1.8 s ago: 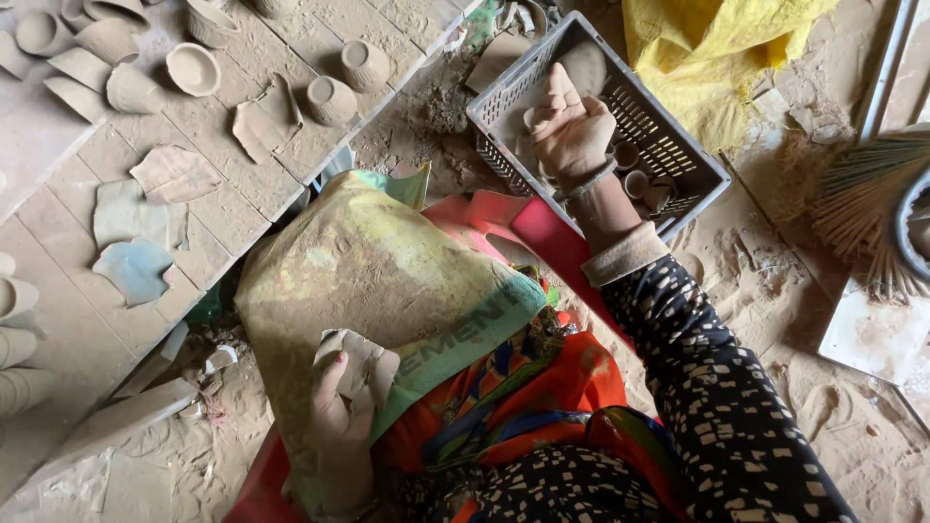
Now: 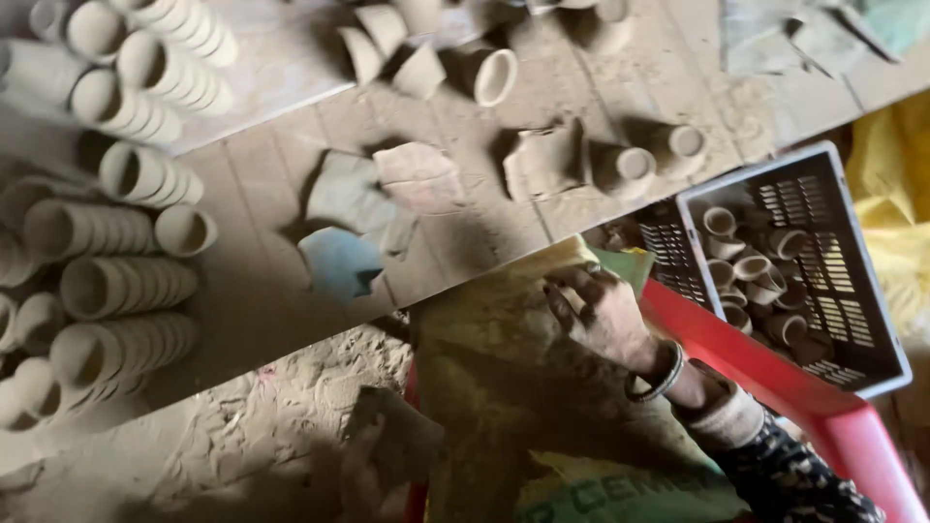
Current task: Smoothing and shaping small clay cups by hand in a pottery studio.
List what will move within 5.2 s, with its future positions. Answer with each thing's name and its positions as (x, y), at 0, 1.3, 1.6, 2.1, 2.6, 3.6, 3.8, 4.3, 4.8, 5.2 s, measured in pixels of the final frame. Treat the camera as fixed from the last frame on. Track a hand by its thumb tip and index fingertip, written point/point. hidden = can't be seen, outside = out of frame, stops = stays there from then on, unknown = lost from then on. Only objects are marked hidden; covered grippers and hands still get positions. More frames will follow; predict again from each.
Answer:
worn sandpaper piece: (398, 433) (404, 421) (410, 421) (410, 419) (410, 421) (413, 419) (414, 417) (414, 418) (429, 424) (433, 432)
small clay cup with chipped rim: (487, 76) (543, 289) (561, 330) (588, 408) (579, 377) (586, 389) (573, 358) (824, 251) hidden hidden
left hand: (372, 467)/(382, 443) (381, 411)/(382, 388) (387, 409)/(388, 391) (388, 408)/(389, 390) (388, 410)/(389, 397) (390, 407)/(393, 394) (390, 406)/(394, 394) (392, 408)/(391, 388) (405, 415)/(410, 401) (410, 417)/(413, 390)
right hand: (551, 294)/(546, 283) (599, 258)/(539, 251) (614, 295)/(557, 279) (621, 329)/(617, 368) (620, 331)/(558, 338) (561, 325)/(550, 368) (562, 310)/(531, 342) (763, 228)/(774, 232) (660, 237)/(642, 254) (561, 214)/(535, 218)

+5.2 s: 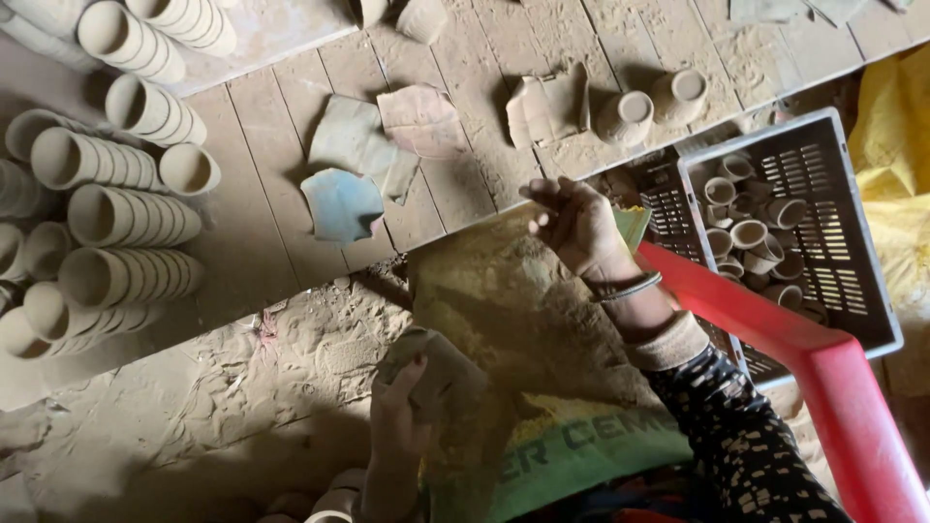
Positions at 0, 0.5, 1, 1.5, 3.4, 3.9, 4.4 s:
worn sandpaper piece: (436, 378) (429, 381) (431, 370) (434, 373) (455, 310) hidden hidden
small patterned clay cup: hidden outside (515, 156) (546, 262) (565, 303) (510, 291) hidden
left hand: (416, 363)/(418, 339) (407, 368)/(413, 348) (411, 360)/(415, 335) (411, 358)/(419, 348) (446, 388)/(460, 366) unknown
right hand: (567, 177)/(542, 181) outside (557, 151)/(544, 149) (605, 229)/(532, 244) (574, 265)/(544, 290) (529, 255)/(496, 284) (556, 347)/(525, 339)

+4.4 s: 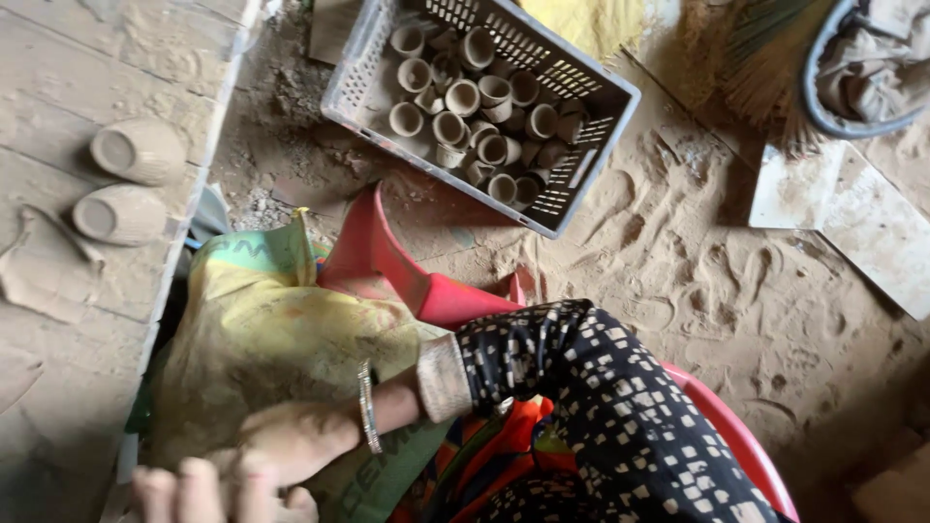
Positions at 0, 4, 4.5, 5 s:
right hand: (245, 516)/(238, 505) (428, 150)/(432, 147) (496, 204)/(514, 193) (400, 154)/(393, 124)

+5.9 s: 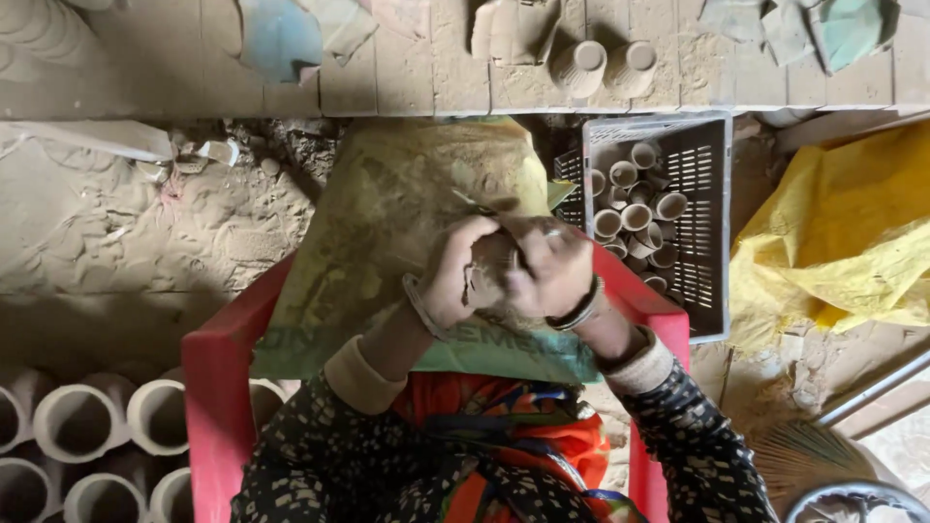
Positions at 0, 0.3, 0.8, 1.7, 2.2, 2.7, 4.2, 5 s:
worn sandpaper piece: (487, 266) (454, 218) hidden hidden hidden (479, 233) (486, 205) hidden
small patterned clay cup: (501, 261) (491, 244) (484, 246) (471, 250) (485, 239) (497, 230) (506, 255) hidden
left hand: (500, 248)/(518, 225) (493, 231)/(480, 180) (513, 298)/(528, 253) (471, 202)/(489, 166) (527, 298)/(538, 234) (507, 273)/(501, 220) (481, 223)/(500, 186) (516, 249)/(515, 196)
right hand: (500, 272)/(501, 221) (497, 227)/(504, 200) (493, 248)/(488, 236) (472, 241)/(477, 242) (473, 252)/(462, 238) (506, 204)/(478, 229) (508, 257)/(500, 241) (510, 257)/(488, 232)

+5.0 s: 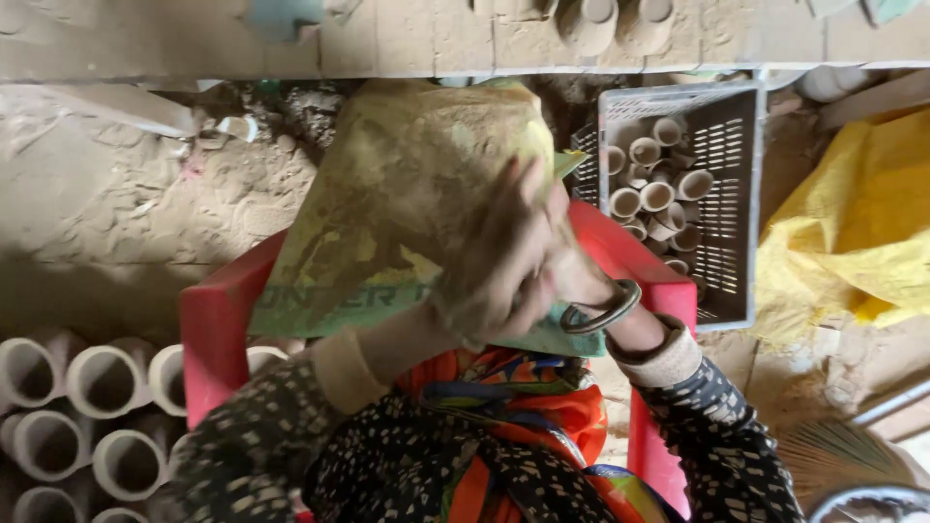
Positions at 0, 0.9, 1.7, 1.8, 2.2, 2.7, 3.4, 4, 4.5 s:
worn sandpaper piece: hidden hidden hidden hidden hidden (471, 243) (451, 234) (505, 232) (478, 169)
small patterned clay cup: hidden hidden hidden (525, 253) (530, 250) (535, 247) (557, 244) (542, 237) (561, 234)
left hand: (526, 210)/(530, 158) (526, 278)/(533, 216) (565, 314)/(587, 275) (532, 267)/(546, 223) (520, 205)/(534, 177) (465, 214)/(493, 220) (435, 222)/(440, 184) (540, 279)/(551, 245) (457, 211)/(484, 197)
right hand: (520, 228)/(500, 202) (489, 245)/(482, 223) (522, 248)/(520, 242) (524, 237)/(522, 229) (526, 233)/(527, 217) (545, 231)/(521, 215) (582, 201)/(519, 230) (570, 202)/(540, 196) (594, 204)/(540, 201)

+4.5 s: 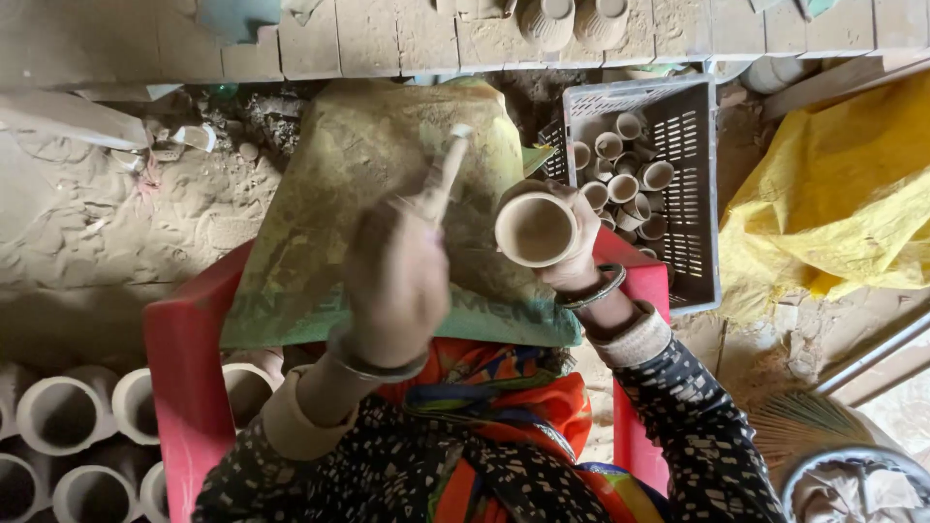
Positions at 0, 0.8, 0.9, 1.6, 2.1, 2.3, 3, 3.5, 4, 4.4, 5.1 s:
worn sandpaper piece: (448, 167) (502, 285) (500, 280) (482, 217) (503, 228) (508, 259) (520, 253) (513, 253) (513, 256) (513, 258) (502, 230)
small patterned clay cup: (536, 228) (516, 230) (515, 233) (513, 219) (526, 244) (521, 238) (532, 242) (516, 233) (507, 236) (516, 238) (517, 236)
left hand: (429, 211)/(456, 195) (515, 260)/(529, 254) (512, 261)/(519, 242) (501, 261)/(516, 245) (515, 286)/(541, 256) (522, 281)/(528, 265) (517, 257)/(527, 240) (511, 244)/(514, 235) (509, 247)/(509, 245) (511, 236)/(517, 228) (522, 257)/(519, 260)
right hand: (567, 196)/(513, 197) (532, 216)/(510, 196) (532, 216)/(505, 200) (504, 234)/(502, 205) (506, 233)/(504, 217) (536, 207)/(508, 209) (550, 210)/(517, 199) (527, 201)/(505, 193) (530, 196)/(504, 188) (531, 194)/(505, 188) (532, 188)/(511, 202)

